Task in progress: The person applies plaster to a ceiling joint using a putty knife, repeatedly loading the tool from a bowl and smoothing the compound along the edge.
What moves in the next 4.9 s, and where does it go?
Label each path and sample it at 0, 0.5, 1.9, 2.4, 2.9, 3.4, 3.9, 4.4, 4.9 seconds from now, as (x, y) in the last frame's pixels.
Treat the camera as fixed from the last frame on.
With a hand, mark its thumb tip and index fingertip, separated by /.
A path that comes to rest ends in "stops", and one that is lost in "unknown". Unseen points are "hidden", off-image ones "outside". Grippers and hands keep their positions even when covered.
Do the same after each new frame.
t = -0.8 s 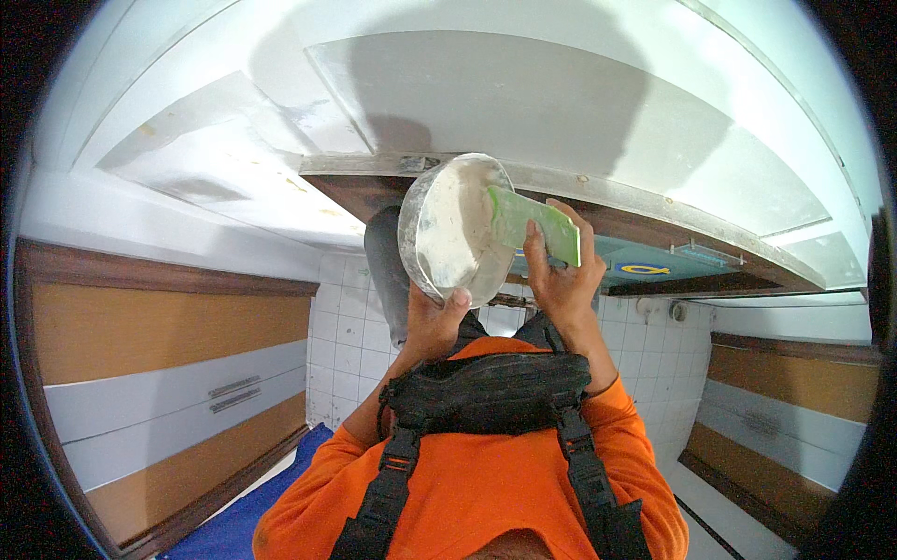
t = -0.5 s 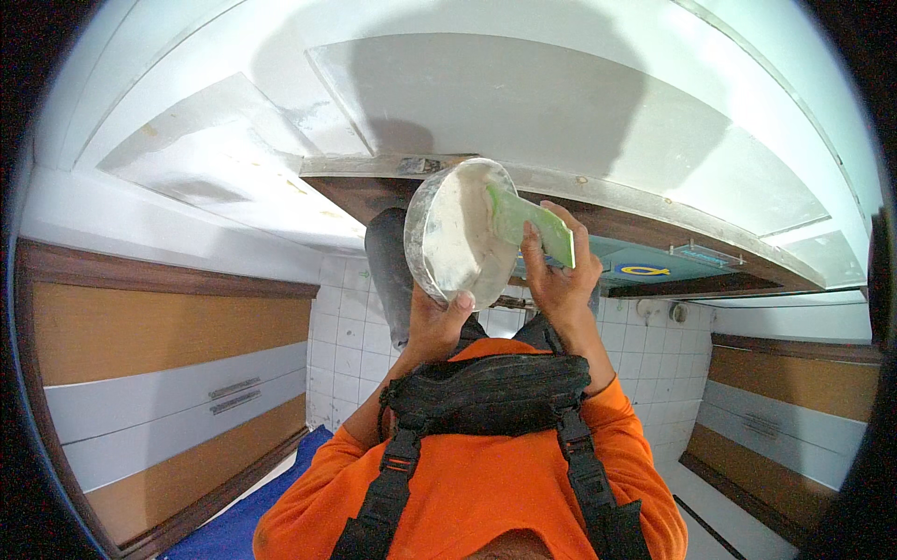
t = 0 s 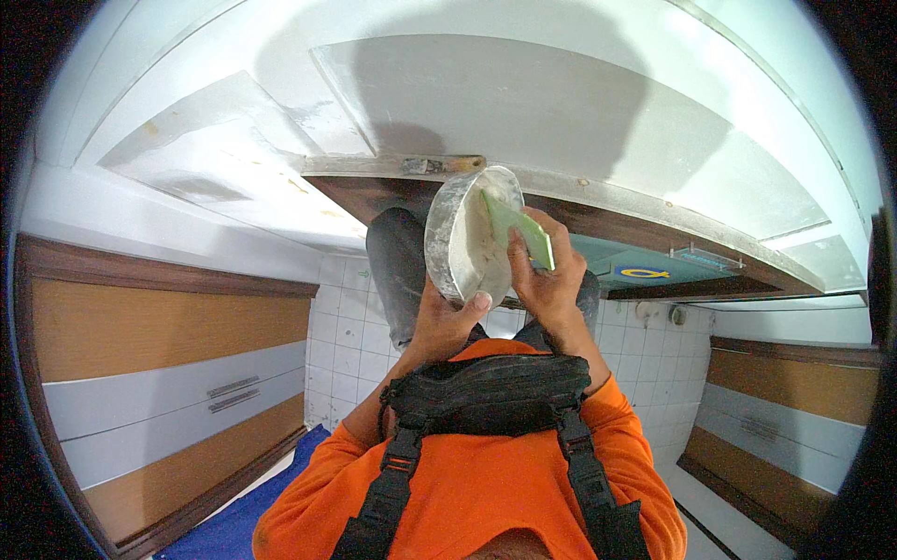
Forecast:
round plastic bowl of plaster: (472, 238) (462, 240) (452, 238) (456, 256) (452, 260) (451, 259) (450, 259) (463, 256) (473, 260)
green plastic putty knife: (517, 228) (529, 224) (512, 235) (557, 239) (769, 116) hidden hidden hidden hidden
left hand: (489, 295)/(456, 247) (473, 287)/(443, 248) (455, 281)/(431, 245) (410, 271)/(434, 264) (404, 265)/(437, 255) (404, 265)/(439, 250) (405, 268)/(436, 251) (419, 259)/(450, 258) (431, 260)/(460, 260)
right hand: (515, 234)/(529, 212) (542, 224)/(552, 209) (540, 233)/(552, 206) (574, 267)/(556, 232) (808, 178)/(760, 76) unknown

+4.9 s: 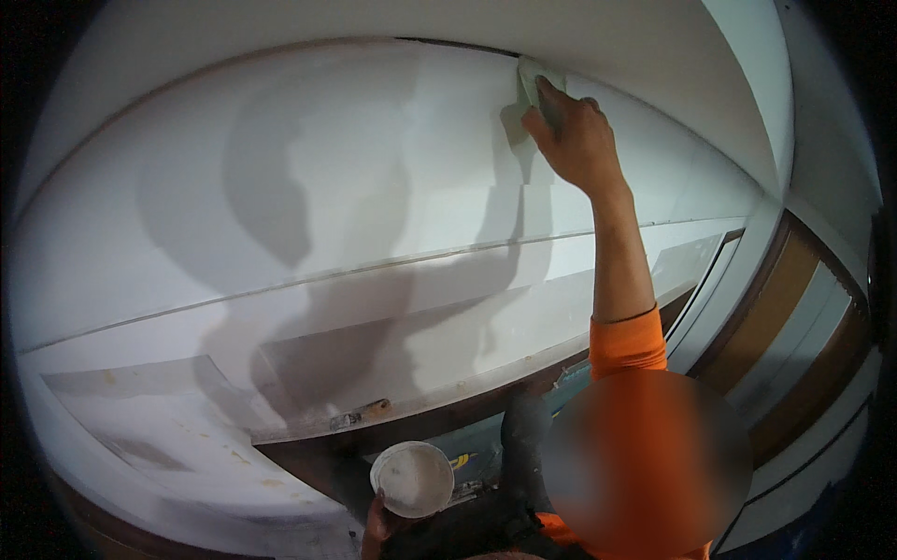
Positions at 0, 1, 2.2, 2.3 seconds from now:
green plastic putty knife: (541, 91) (536, 101) (545, 152) (545, 166)
left hand: (380, 491)/(401, 484) (369, 500)/(383, 492) (377, 494)/(383, 485) (376, 491)/(386, 483)
right hand: (528, 117)/(546, 88) (524, 123)/(541, 91) (565, 184)/(555, 155) (569, 201)/(553, 172)

